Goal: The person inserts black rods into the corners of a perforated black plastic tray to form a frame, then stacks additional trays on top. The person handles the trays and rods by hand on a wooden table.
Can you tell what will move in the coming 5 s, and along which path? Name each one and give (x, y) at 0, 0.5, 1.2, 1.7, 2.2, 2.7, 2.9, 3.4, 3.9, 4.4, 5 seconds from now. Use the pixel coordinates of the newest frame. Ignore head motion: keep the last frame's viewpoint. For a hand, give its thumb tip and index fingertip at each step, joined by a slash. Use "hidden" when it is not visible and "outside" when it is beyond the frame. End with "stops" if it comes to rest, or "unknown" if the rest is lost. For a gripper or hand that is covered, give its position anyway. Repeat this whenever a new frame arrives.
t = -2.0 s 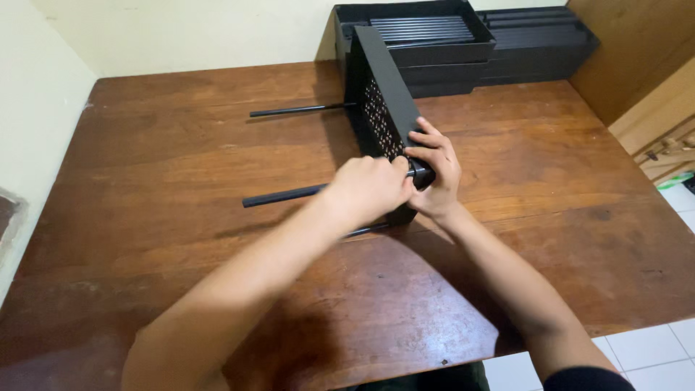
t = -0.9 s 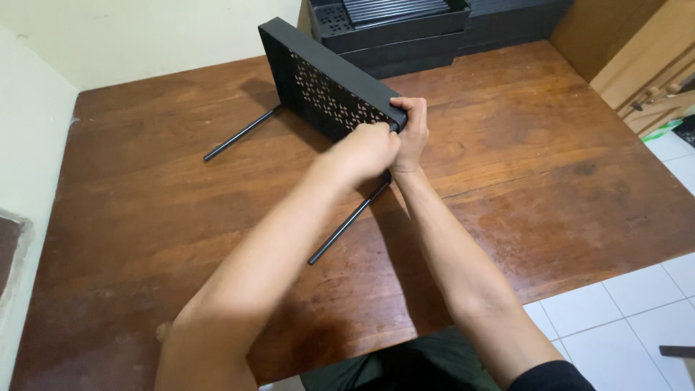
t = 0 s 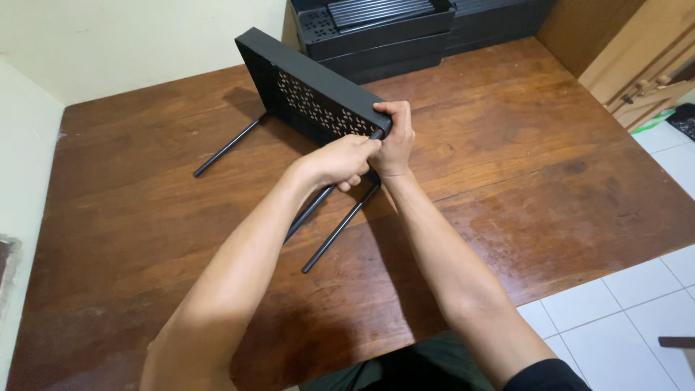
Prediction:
black perforated tray with attached legs: (312, 100) (306, 107) (249, 133) (261, 139) (232, 166) (235, 169) (238, 168) (233, 164) (250, 169) (322, 162) (329, 140)
black rod: (331, 187) (334, 201) (369, 187) (383, 181) (381, 157) (386, 153) (386, 163) (380, 163) (396, 168) (460, 177) (458, 174)
left hand: (379, 145)/(376, 163) (371, 152)/(369, 163) (357, 123)/(364, 123) (360, 129)/(355, 155) (332, 112)/(331, 89) (331, 105)/(331, 88) (336, 106)/(334, 91) (335, 110)/(336, 95) (347, 115)/(341, 106) (410, 113)/(415, 103) (430, 113)/(437, 102)
right hand: (368, 122)/(380, 107) (370, 123)/(380, 108) (347, 124)/(346, 71) (355, 115)/(348, 125) (339, 103)/(335, 117) (340, 107)/(342, 122) (343, 114)/(348, 127) (348, 117)/(353, 129) (357, 128)/(356, 146) (419, 132)/(418, 143) (436, 123)/(446, 130)

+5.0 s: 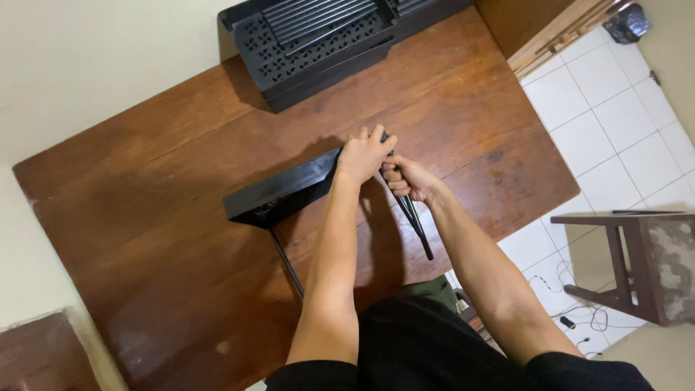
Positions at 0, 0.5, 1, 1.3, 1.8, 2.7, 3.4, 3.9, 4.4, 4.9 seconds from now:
black perforated tray with attached legs: (301, 185) (305, 187) (355, 162) (346, 164) (343, 170) (331, 179) (362, 178) (381, 167) (387, 168) (389, 169)
black rod: (408, 206) (423, 196) (477, 173) (459, 197) (458, 192) (455, 190) (471, 117) (498, 116) (512, 125) (514, 135)
left hand: (384, 150)/(389, 141) (383, 140)/(391, 123) (392, 211)/(388, 169) (395, 231)/(390, 206) (398, 234)/(395, 211) (390, 237)/(385, 224) (453, 180)/(438, 173) (467, 186)/(455, 181) (469, 190)/(459, 184) (467, 194)/(458, 190)
right hand: (389, 156)/(398, 167) (395, 144)/(395, 157) (396, 206)/(402, 186) (402, 230)/(410, 219) (403, 228)/(416, 214) (394, 228)/(403, 210) (476, 116)/(461, 122) (506, 114)/(491, 140) (515, 108)/(509, 141) (519, 125)/(507, 153)

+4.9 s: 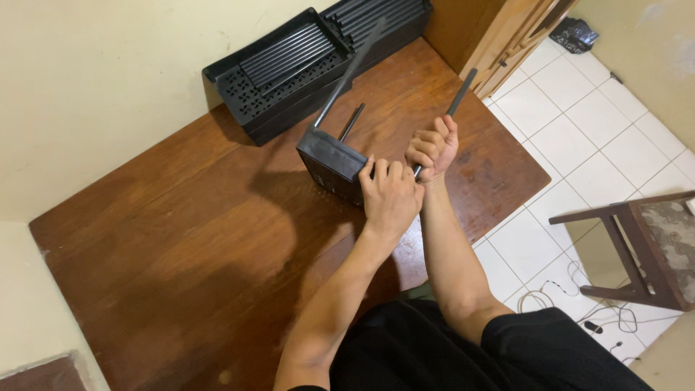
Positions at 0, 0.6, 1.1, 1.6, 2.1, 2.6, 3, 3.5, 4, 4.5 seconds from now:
black perforated tray with attached legs: (341, 168) (339, 165) (345, 147) (367, 134) (366, 130) (367, 134) stops
black rod: (445, 123) (446, 128) (451, 170) (432, 205) (407, 207) (402, 215) (398, 220) (395, 219) (384, 219) (381, 225)
left hand: (414, 179)/(404, 177) (410, 183)/(402, 179) (389, 202)/(382, 195) (377, 182)/(380, 168) (356, 149)/(340, 140) (351, 146)/(329, 142) stops
right hand: (446, 113)/(445, 140) (441, 121)/(444, 145) (467, 155)/(515, 133) (399, 201)/(408, 215) (370, 194)/(385, 189) (362, 191)/(370, 193) (361, 191)/(371, 191) (359, 191)/(363, 205) (356, 190)/(355, 199) (361, 202)/(362, 211)

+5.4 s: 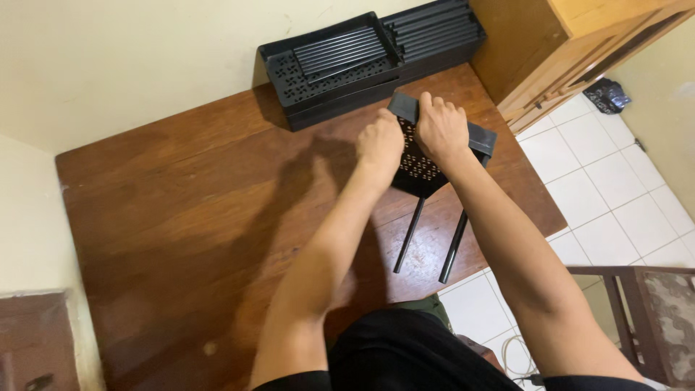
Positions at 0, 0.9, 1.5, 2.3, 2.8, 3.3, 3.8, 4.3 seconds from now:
black perforated tray with attached legs: (429, 150) (431, 148) (433, 151) (367, 143) (342, 149) (343, 156) stops
black rod: (369, 174) (364, 181) (361, 183) (346, 222) (352, 235) (347, 247) (354, 248) (353, 250)
left hand: (394, 120)/(386, 120) (387, 128)/(373, 137) (393, 130)/(377, 138) (384, 208)/(387, 199) (390, 209)/(383, 217) (389, 216)/(380, 219) (396, 218)/(388, 222) (393, 222)/(386, 225)
right hand: (424, 112)/(427, 108) (429, 116)/(432, 112) (427, 119)/(434, 111) (388, 208)/(409, 178) (381, 208)/(395, 177) (392, 193)/(386, 173) (372, 172)/(380, 165) (369, 175)/(377, 165)

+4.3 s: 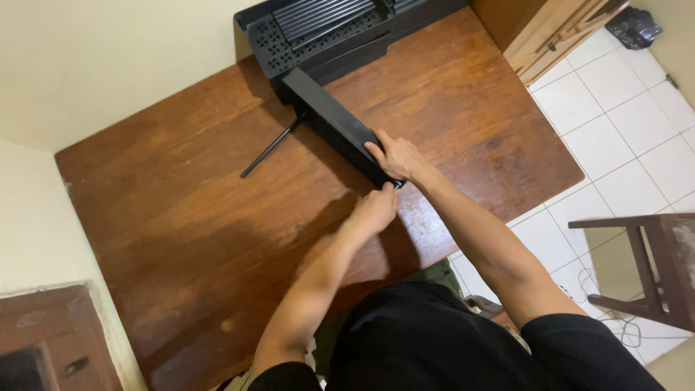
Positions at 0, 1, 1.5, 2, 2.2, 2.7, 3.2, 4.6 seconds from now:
black perforated tray with attached legs: (341, 128) (337, 138) (342, 138) (313, 149) (305, 147) (304, 162) stops
black rod: (358, 223) (376, 229) (386, 225) (390, 212) (385, 210) (405, 191) stops
left hand: (397, 190)/(391, 194) (402, 183)/(396, 190) (407, 182)/(406, 193) (381, 166)/(382, 130) (376, 158)/(373, 126) (373, 141)/(359, 120) stops
right hand: (366, 143)/(375, 132) (404, 163)/(403, 167) (414, 157)/(405, 168) (380, 160)/(388, 138) (383, 165)/(386, 143) (388, 143)/(382, 157) (387, 150)/(388, 163) (387, 154)/(387, 169)

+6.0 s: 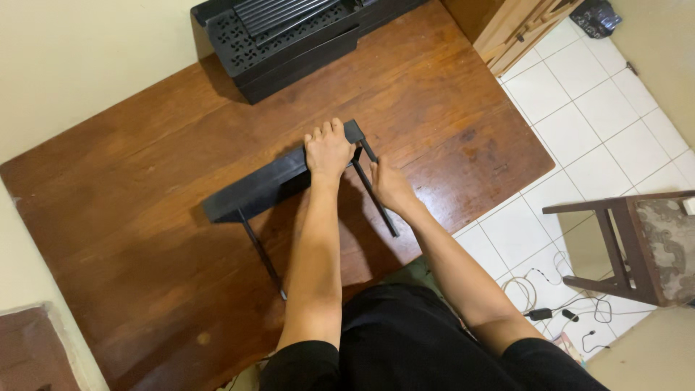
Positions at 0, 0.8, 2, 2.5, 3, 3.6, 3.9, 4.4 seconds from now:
black perforated tray with attached legs: (280, 177) (240, 182) (242, 189) (286, 162) (288, 144) (278, 138) (277, 134) (295, 130)
black rod: (391, 190) (352, 175) (355, 177) (389, 150) (405, 174) (401, 151) (386, 123) (398, 74)
left hand: (352, 143)/(334, 122) (300, 132)/(280, 115) (308, 138)/(282, 119) (312, 191)/(298, 138) (339, 214)/(332, 183) (339, 200)/(330, 171) (346, 171)/(330, 150) (377, 130)/(361, 116)
right hand: (373, 166)/(378, 167) (320, 134)/(325, 147) (329, 144)/(330, 158) (350, 167)/(361, 158) (355, 204)/(360, 194) (360, 194)/(366, 175) (368, 135)/(365, 122) (406, 59)/(396, 76)

